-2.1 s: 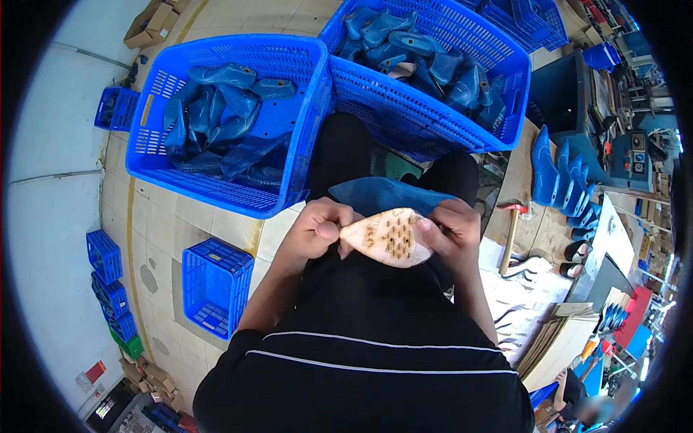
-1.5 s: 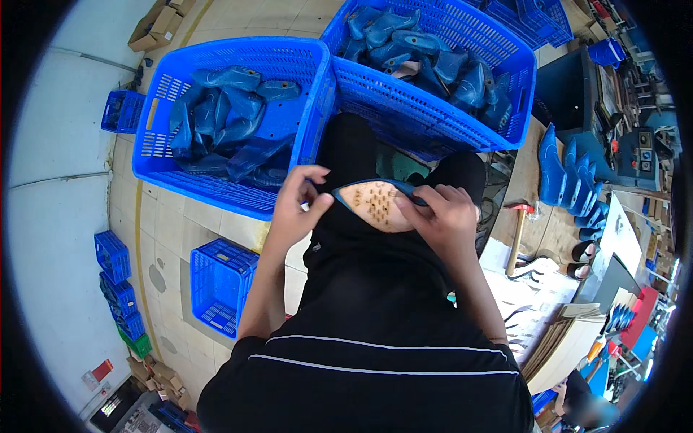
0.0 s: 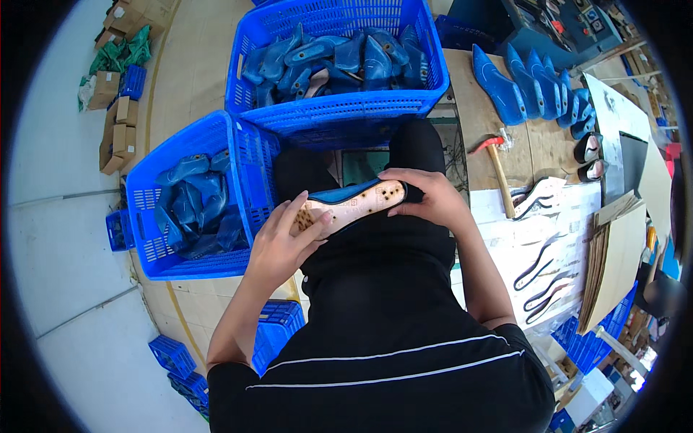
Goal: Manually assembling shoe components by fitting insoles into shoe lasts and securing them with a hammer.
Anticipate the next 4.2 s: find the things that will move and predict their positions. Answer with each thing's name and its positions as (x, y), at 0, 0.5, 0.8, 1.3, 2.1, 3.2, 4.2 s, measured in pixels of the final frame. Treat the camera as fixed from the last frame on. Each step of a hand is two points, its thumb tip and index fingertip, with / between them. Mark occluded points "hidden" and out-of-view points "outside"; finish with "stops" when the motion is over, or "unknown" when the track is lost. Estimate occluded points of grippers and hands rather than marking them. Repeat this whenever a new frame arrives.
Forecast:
red-headed hammer with wooden handle: (498, 169) (498, 169) (498, 169) (498, 169) (498, 169) (498, 169) (499, 263)
left hand: (314, 243)/(329, 219) (315, 243)/(327, 219) (316, 245)/(327, 220) (312, 242)/(326, 222) (308, 243)/(329, 221) (339, 239)/(335, 219) (328, 214)/(351, 200)
right hand: (394, 215)/(384, 175) (403, 184)/(388, 172) (403, 183)/(389, 173) (405, 189)/(383, 179) (406, 179)/(387, 156) (463, 153)/(453, 147) (459, 251)/(466, 240)

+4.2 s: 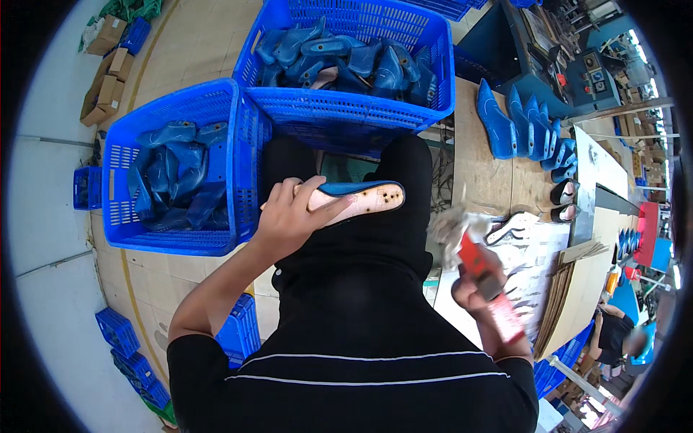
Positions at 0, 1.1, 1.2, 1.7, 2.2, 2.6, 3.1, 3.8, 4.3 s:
blue pointed shoe last: (346, 187) (351, 183) (350, 185) (349, 184) (342, 185) (342, 191) (344, 198) (321, 173) (322, 181)
red-headed hammer with wooden handle: (483, 276) (436, 197) (445, 201) (432, 216) (454, 197) (470, 195) (473, 201) stops
left hand: (321, 207)/(349, 197) (317, 205)/(352, 195) (316, 207)/(351, 197) (315, 205)/(350, 193) (313, 210)/(346, 190) (288, 218)/(297, 190) (288, 224)/(299, 198) (277, 124)/(269, 93) (274, 127)/(284, 108)
right hand: (444, 262)/(452, 253) (432, 206)/(434, 203) (441, 207)/(441, 198) (426, 228)/(432, 212) (446, 204)/(458, 205) (461, 184)/(467, 173) (419, 184)/(386, 186) (376, 175)/(338, 228) (347, 210)/(341, 189)

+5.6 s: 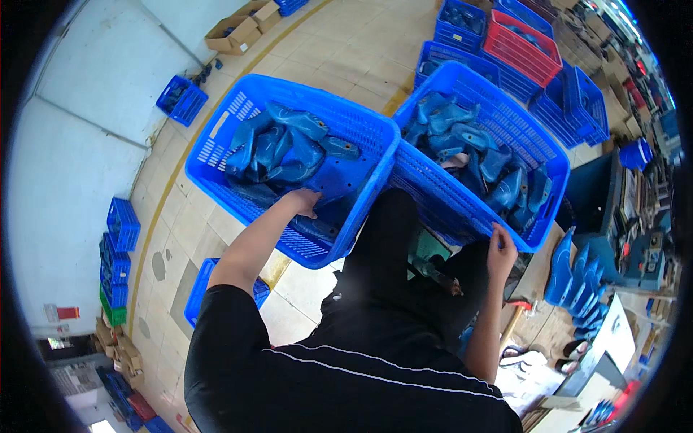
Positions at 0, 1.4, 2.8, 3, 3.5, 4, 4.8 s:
blue pointed shoe last: (312, 222) (433, 267) (424, 245) (433, 265) (449, 276) (440, 270) (426, 261)
pink insole with brown spots: hidden outside (501, 423) outside (529, 428) (520, 391) (516, 416)
left hand: (311, 217)/(321, 197) (414, 242)/(429, 230) (382, 200)/(394, 185) (409, 213)/(400, 184) (465, 286)/(451, 272) (451, 282)/(425, 284) (436, 260)/(420, 285)
right hand: (497, 231)/(496, 225) (465, 299)/(466, 282) (473, 409)/(482, 411) (492, 419)/(495, 423) (474, 323)/(483, 303) (463, 298)/(474, 308) (492, 280)/(483, 300)

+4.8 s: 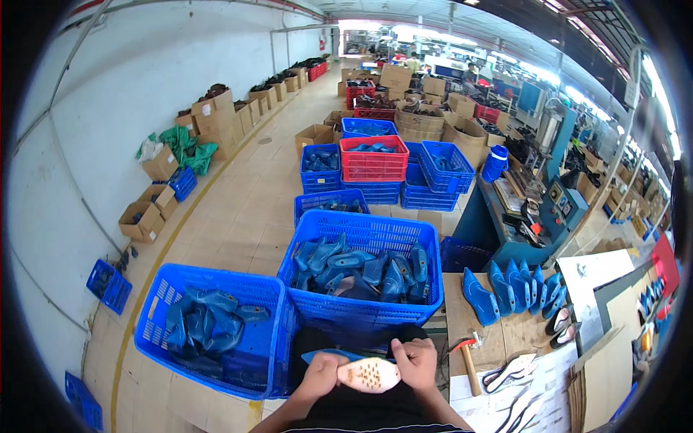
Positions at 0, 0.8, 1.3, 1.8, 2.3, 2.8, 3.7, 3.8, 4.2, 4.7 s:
blue pointed shoe last: (334, 356) (347, 362) (328, 366) (357, 359) stops
pink insole with brown spots: (370, 376) (329, 376) (296, 354) (287, 353) (320, 350) (347, 347) (374, 356) stops
left hand: (338, 352)/(344, 376) (344, 389)/(347, 396) (262, 358)/(278, 360) (320, 367)/(317, 353) (313, 369)/(312, 353) (312, 365)/(320, 347) (326, 387)/(341, 368) stops
right hand: (394, 343)/(401, 359) (394, 358)/(406, 375) (382, 348)/(392, 363) (371, 368)/(376, 354) (398, 381)/(394, 356) (395, 383)/(391, 356) (394, 380)/(391, 356) (410, 360)/(397, 351) (400, 367)/(388, 358) (402, 367)/(388, 361)

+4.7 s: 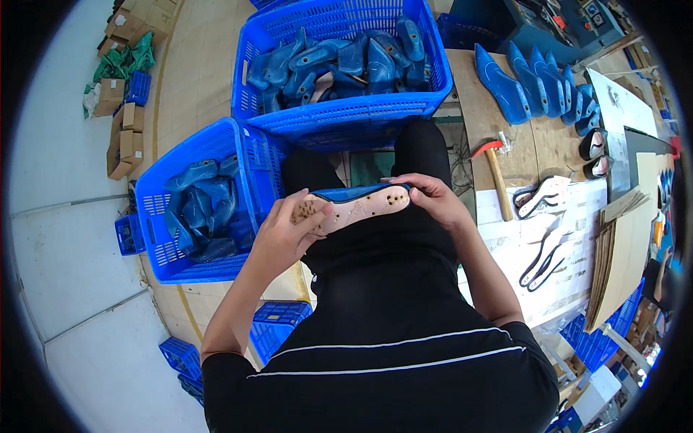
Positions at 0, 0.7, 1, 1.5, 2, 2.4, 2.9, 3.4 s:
pink insole with brown spots: (352, 210) (354, 210) (351, 211) (352, 216) (363, 219) (365, 215) stops
left hand: (317, 237)/(331, 211) (321, 239)/(335, 212) (315, 240)/(330, 212) (305, 240)/(332, 218) (360, 247)/(341, 223) (349, 234)/(366, 213) (345, 226)/(369, 211) (343, 221)/(366, 207)
right hand: (410, 192)/(392, 182) (433, 175)/(404, 153) (402, 204)/(392, 163) (395, 196)/(386, 166) (396, 193)/(386, 163) (431, 163)/(400, 150) (489, 167)/(506, 160) (489, 159)/(493, 161)

